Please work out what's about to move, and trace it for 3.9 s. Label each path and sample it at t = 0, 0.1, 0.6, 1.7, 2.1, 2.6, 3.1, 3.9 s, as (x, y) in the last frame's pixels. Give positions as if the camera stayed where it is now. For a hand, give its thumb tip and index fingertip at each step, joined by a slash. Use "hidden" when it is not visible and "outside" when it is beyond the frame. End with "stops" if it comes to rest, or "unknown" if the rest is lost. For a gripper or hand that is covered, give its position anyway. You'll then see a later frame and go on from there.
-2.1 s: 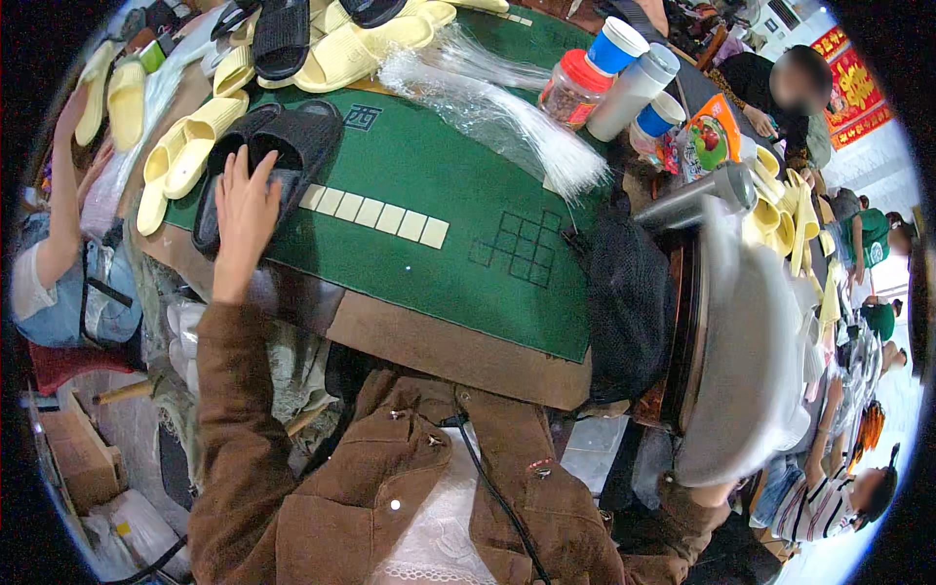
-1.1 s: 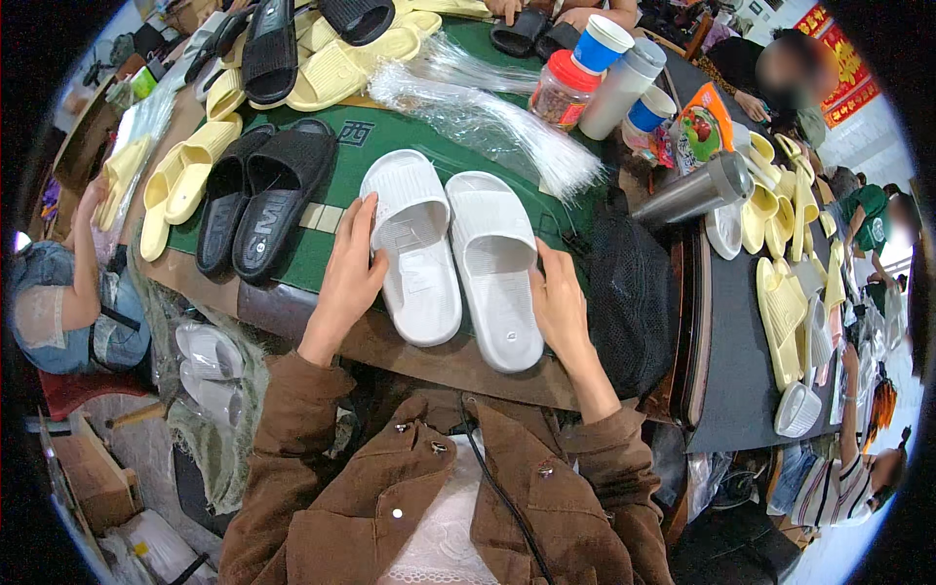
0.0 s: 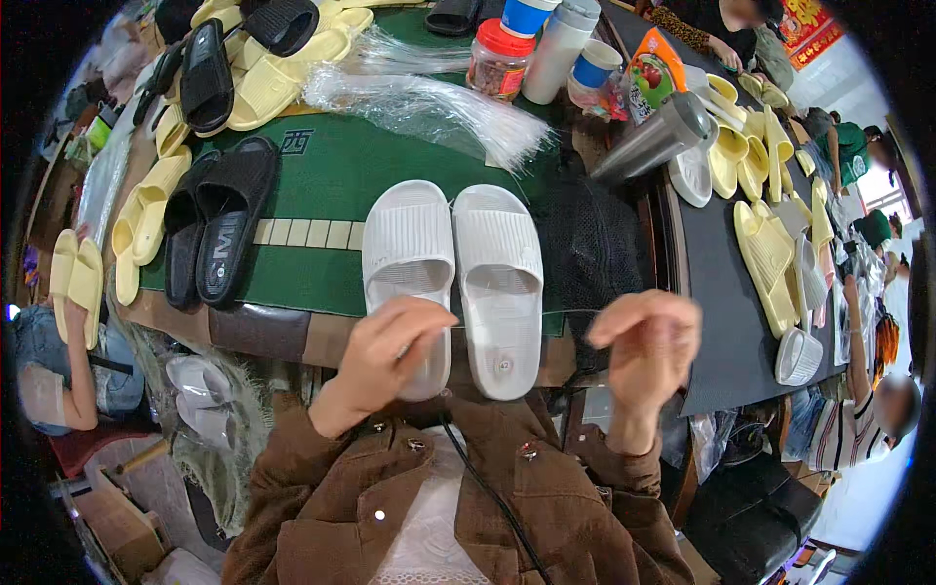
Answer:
clear plastic tie: (526, 313) (541, 310) (489, 404) (462, 301) (461, 291) (461, 281) (464, 249) (464, 207)
left hand: (439, 332)/(451, 316) (399, 325)/(408, 312) (419, 344)/(419, 340) (479, 301)/(442, 263) (480, 298)/(440, 265) (483, 294)/(440, 266) (475, 299)/(449, 275) (473, 314)/(451, 272)
right hand: (647, 323)/(625, 300) (718, 303)/(704, 270) (536, 307)/(529, 290) (474, 275)/(474, 271) (504, 283)/(498, 267) (512, 199)/(538, 206) (482, 182)/(486, 176) (465, 182)/(462, 170)

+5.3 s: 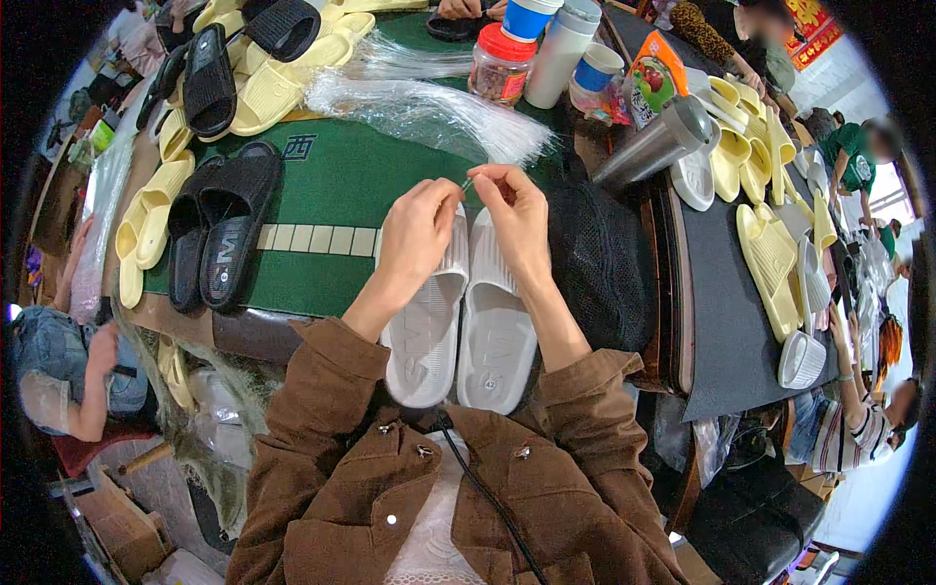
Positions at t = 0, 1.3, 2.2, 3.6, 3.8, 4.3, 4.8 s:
light grey slipper (left foot): (429, 310) (444, 307) (446, 310) (410, 277) (339, 250) (179, 226) (172, 232)
light grey slipper (right foot): (496, 312) (507, 308) (507, 308) (499, 298) (432, 265) (233, 218) (213, 220)
yellow slipper (left foot): (768, 269) (768, 269) (756, 267) (685, 334) (690, 333) (674, 321) (434, 274)
yellow slipper (right foot): hidden (782, 244) (773, 233) (731, 298) (731, 299) (724, 270) (501, 248)
left hand: (450, 195)/(454, 193) (444, 194)/(449, 189) (447, 201)/(454, 194) (473, 346)/(478, 298) (398, 301)/(409, 256) (208, 242)/(212, 214) (288, 263)/(290, 236)
right hand: (477, 179)/(472, 174) (454, 188)/(456, 155) (788, 291)/(793, 281) (724, 335)/(726, 323) (727, 329)/(728, 322) (717, 330)/(713, 324) (483, 255)/(503, 266)

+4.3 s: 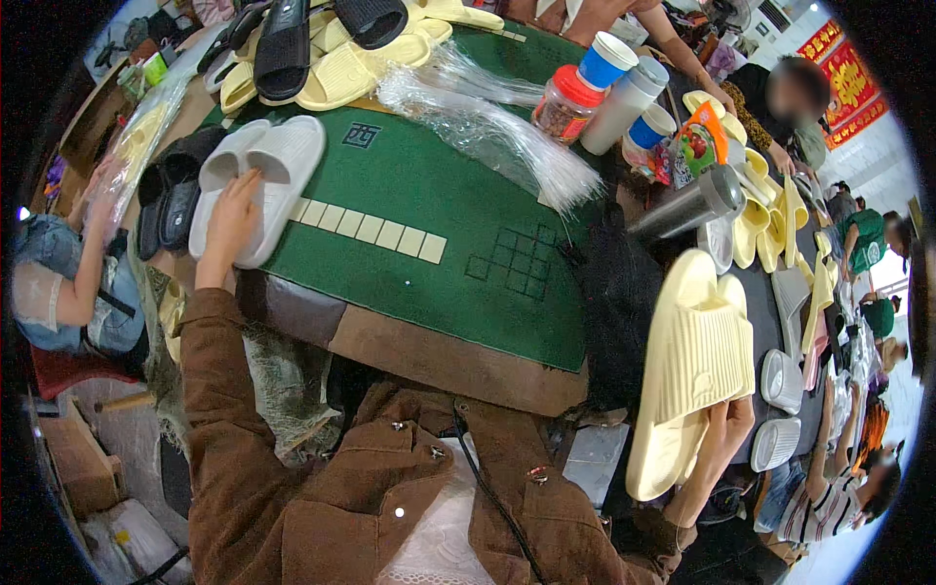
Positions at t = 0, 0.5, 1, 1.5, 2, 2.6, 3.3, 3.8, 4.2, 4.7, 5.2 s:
yellow slipper (left foot): (679, 370) (474, 285) (441, 295) (458, 300) (462, 299) (462, 299) (454, 295) (448, 291) stops
yellow slipper (right foot): (733, 329) (558, 274) (545, 306) (545, 306) (545, 306) (545, 306) (535, 306) stops
clear plastic tie: hidden hidden hidden (604, 289) (527, 372) (542, 424) (488, 348) (488, 329) (488, 304) (489, 300) (488, 294)
left hand: (246, 203)/(256, 176) (332, 243)/(341, 218) (438, 271)/(439, 233) (467, 300)/(481, 261) (520, 383)/(544, 355) (432, 360)/(451, 350) (477, 347)/(470, 289) (510, 338)/(471, 300) (506, 341)/(476, 295) (500, 329)/(475, 292) (499, 321)/(469, 302)
right hand: (716, 383)/(713, 378) (524, 278)/(537, 292) (572, 308)/(565, 281) (651, 306)/(647, 273) (549, 366)/(529, 358) (659, 342)/(669, 306) (522, 326)/(521, 306) (508, 295)/(508, 296) (504, 290)/(503, 290) (505, 292)/(503, 291) (532, 322)/(527, 300)

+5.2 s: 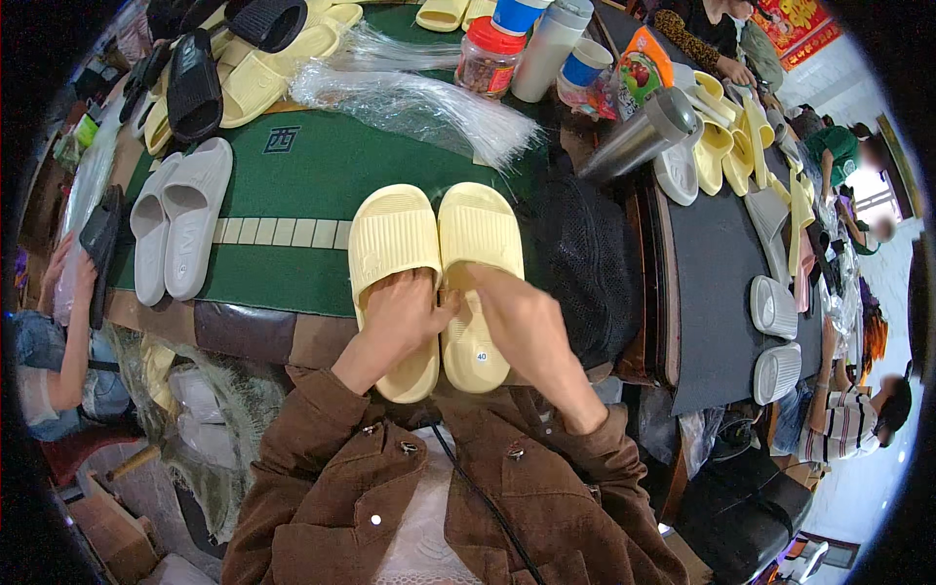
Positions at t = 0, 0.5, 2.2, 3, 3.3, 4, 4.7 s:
yellow slipper (left foot): (395, 276) (398, 278) (399, 291) (404, 299) (405, 301) (401, 302) (402, 308)
yellow slipper (right foot): (481, 272) (484, 281) (474, 294) stops
clear plastic tie: (440, 271) (442, 263) (434, 189) (435, 187) (434, 188) (433, 182) (420, 182)
left hand: (456, 296)/(423, 283) (453, 294)/(424, 281) (423, 187)/(431, 175) (418, 187)/(418, 186) (425, 192)/(426, 189) (427, 190)/(430, 183) (424, 191)/(416, 172)
right hand: (486, 292)/(476, 270) (497, 190)/(499, 181) (445, 194)/(441, 188) (452, 187)/(446, 177) (445, 191)/(439, 184) (439, 194)/(438, 170) (430, 185)/(424, 179)

